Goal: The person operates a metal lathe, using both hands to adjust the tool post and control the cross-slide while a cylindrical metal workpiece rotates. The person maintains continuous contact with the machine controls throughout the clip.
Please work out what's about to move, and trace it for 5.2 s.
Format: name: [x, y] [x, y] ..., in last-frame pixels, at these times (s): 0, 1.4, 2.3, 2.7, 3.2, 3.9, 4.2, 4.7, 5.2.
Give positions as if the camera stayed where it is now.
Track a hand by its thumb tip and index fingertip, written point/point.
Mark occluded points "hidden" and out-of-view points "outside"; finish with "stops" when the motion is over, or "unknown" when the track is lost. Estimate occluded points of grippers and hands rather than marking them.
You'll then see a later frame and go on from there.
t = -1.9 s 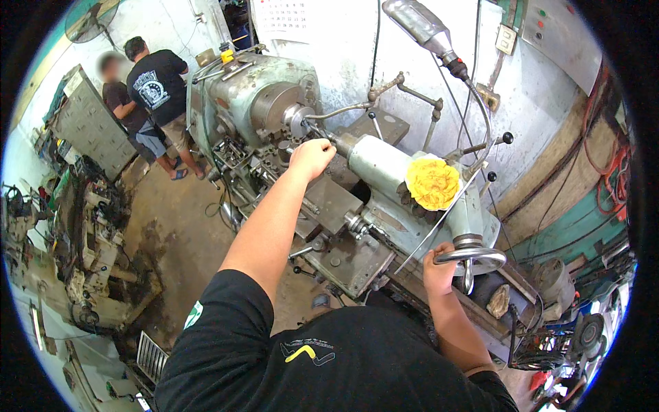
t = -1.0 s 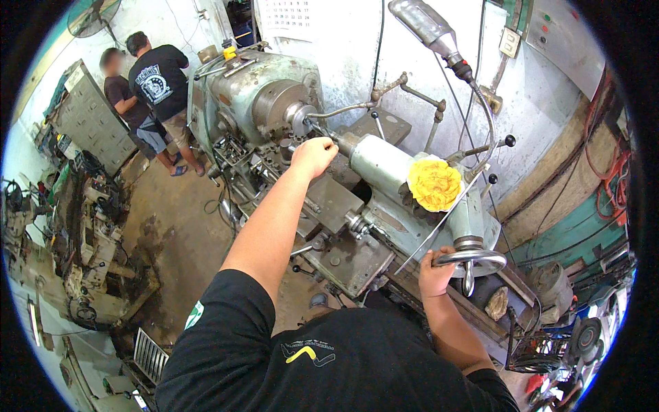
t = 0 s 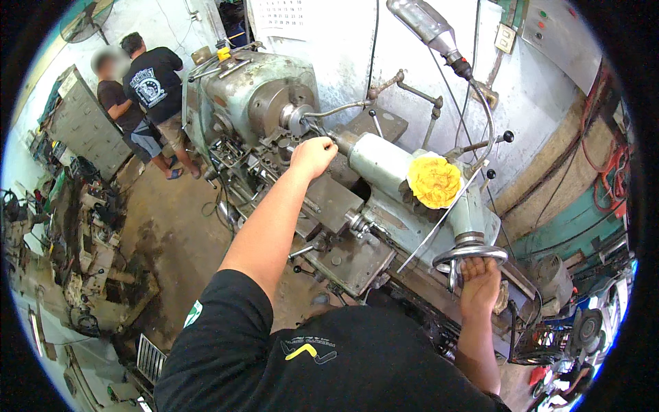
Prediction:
silver tailstock handwheel: [471, 255] [475, 262] [481, 266] stops
left hand: [336, 148]/[329, 152] [348, 154]/[339, 160] [352, 162]/[341, 168] stops
right hand: [493, 261]/[483, 251] [485, 243]/[483, 243] [460, 255]/[474, 251] [462, 253]/[474, 250] [459, 255]/[470, 252] [450, 262]/[458, 257] [451, 261]/[457, 256] [449, 265]/[454, 262] [454, 276]/[458, 265]

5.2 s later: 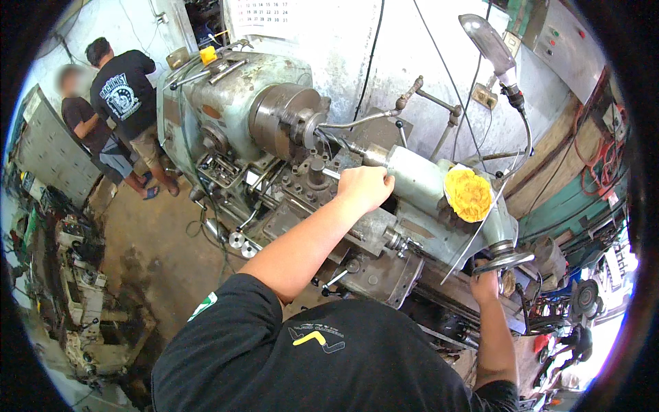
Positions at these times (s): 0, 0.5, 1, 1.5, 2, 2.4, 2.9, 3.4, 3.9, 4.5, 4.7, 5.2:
right hand: [476, 274]/[479, 263] [531, 240]/[519, 242] [511, 249]/[516, 249] [508, 250]/[518, 250] [503, 251]/[517, 253] [492, 254]/[513, 259] [536, 245]/[527, 243] [532, 242]/[529, 245] [520, 246]/[518, 249] [520, 246]/[518, 248] [518, 246]/[517, 248] [507, 249]/[516, 255]

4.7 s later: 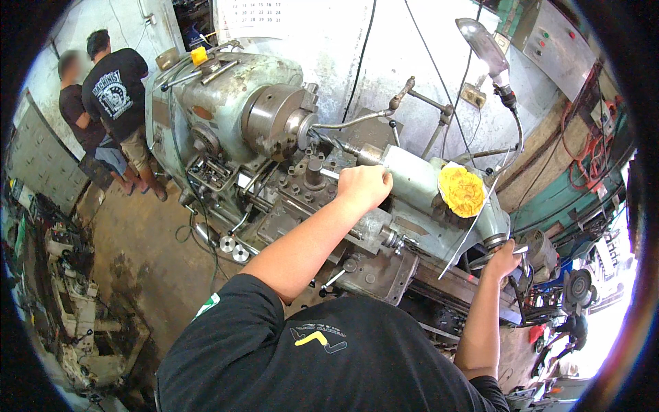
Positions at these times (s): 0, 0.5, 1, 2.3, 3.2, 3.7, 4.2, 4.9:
right hand: [511, 239]/[510, 241] [500, 243]/[509, 248] [512, 236]/[506, 240] [490, 245]/[496, 243] [478, 250]/[487, 248] [475, 251]/[483, 249] [474, 252]/[481, 248] [481, 273]/[489, 262]

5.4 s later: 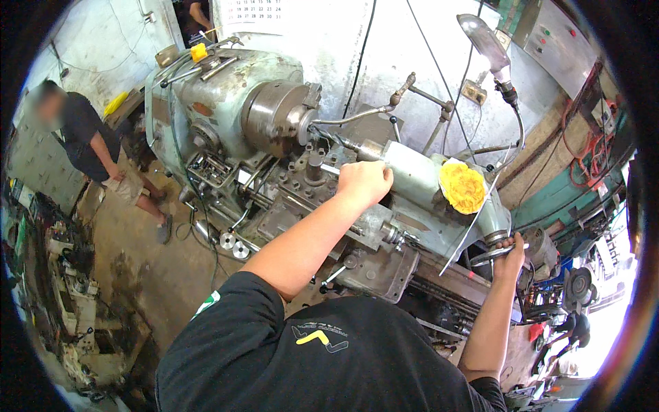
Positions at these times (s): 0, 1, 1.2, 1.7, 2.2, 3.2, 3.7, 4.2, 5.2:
right hand: [522, 233]/[516, 237] [502, 242]/[506, 238] [501, 241]/[505, 238] [487, 244]/[497, 240] [477, 247]/[488, 241] [471, 249]/[480, 244] [469, 251]/[478, 244] [469, 250]/[474, 245] [465, 257]/[469, 252]

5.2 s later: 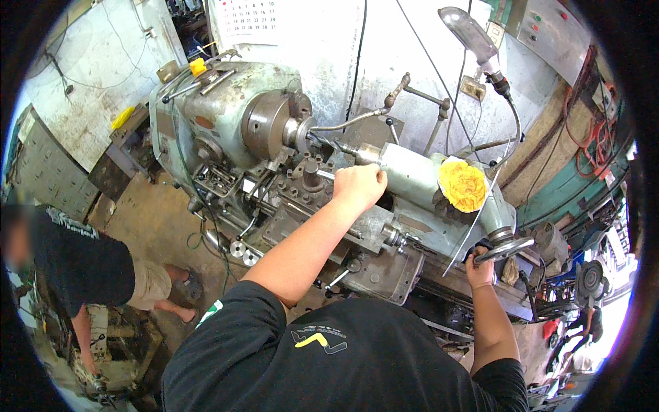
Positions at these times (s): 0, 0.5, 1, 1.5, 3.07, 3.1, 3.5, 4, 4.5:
right hand: [471, 257]/[475, 252] [471, 257]/[475, 251] [473, 258]/[477, 250] [532, 243]/[523, 239] [511, 236]/[514, 236] [511, 237]/[514, 236] [499, 243]/[520, 243] stops

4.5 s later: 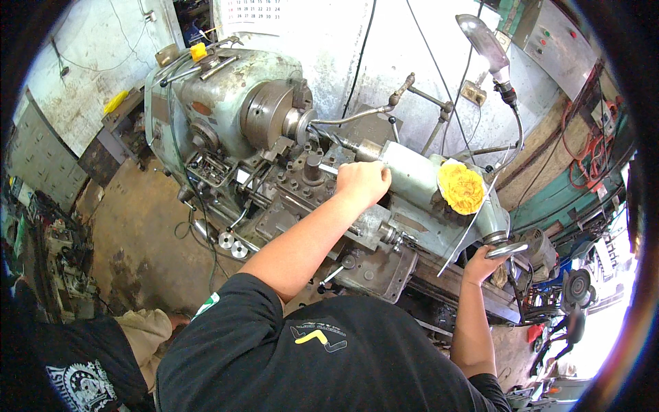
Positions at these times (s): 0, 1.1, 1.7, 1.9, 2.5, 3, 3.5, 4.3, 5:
right hand: [489, 246]/[513, 248] [519, 246]/[514, 244] [512, 236]/[508, 240] [508, 237]/[507, 240] [507, 236]/[507, 240] [494, 243]/[499, 246] [484, 246]/[496, 248] [479, 248]/[489, 250] [500, 271]/[506, 263]

